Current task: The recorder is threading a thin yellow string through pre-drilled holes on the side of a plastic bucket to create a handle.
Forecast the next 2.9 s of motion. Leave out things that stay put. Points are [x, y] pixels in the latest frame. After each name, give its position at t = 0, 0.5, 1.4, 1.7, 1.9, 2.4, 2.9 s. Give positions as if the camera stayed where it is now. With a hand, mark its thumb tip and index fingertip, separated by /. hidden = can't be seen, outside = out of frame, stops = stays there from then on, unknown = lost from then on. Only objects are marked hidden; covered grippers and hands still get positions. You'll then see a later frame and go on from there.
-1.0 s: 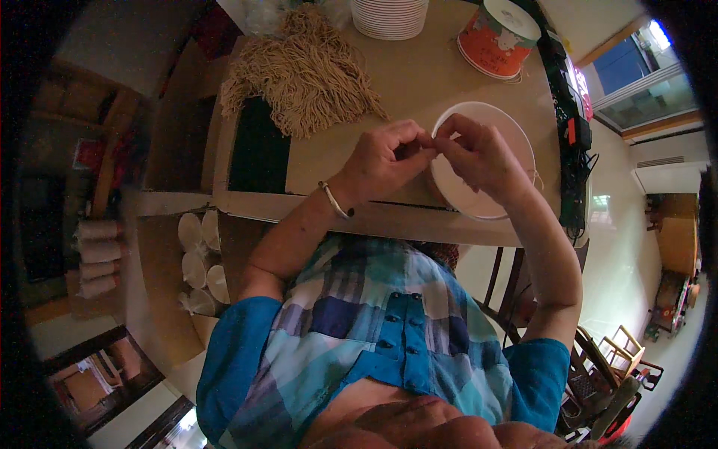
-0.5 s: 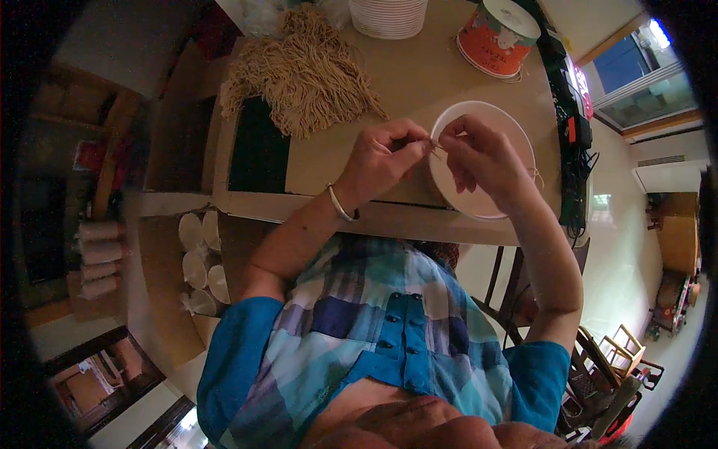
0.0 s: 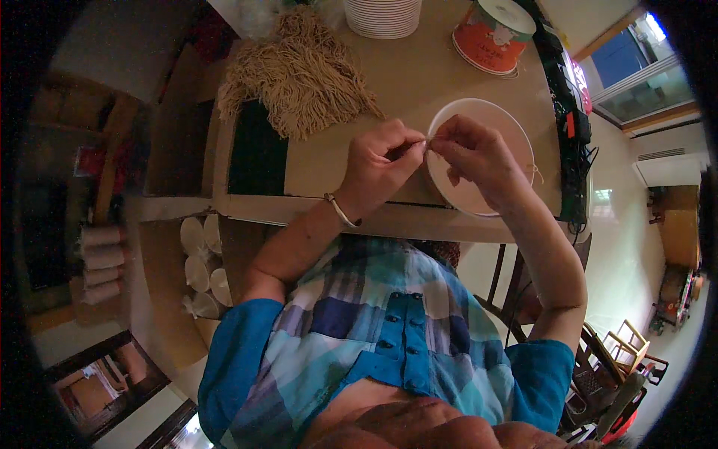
right hand: [434, 145]/[437, 146] [438, 143]/[438, 147] [440, 152]/[440, 145] [441, 152]/[441, 144] [440, 152]/[441, 144] [434, 153]/[433, 143] [436, 161]/[439, 149]

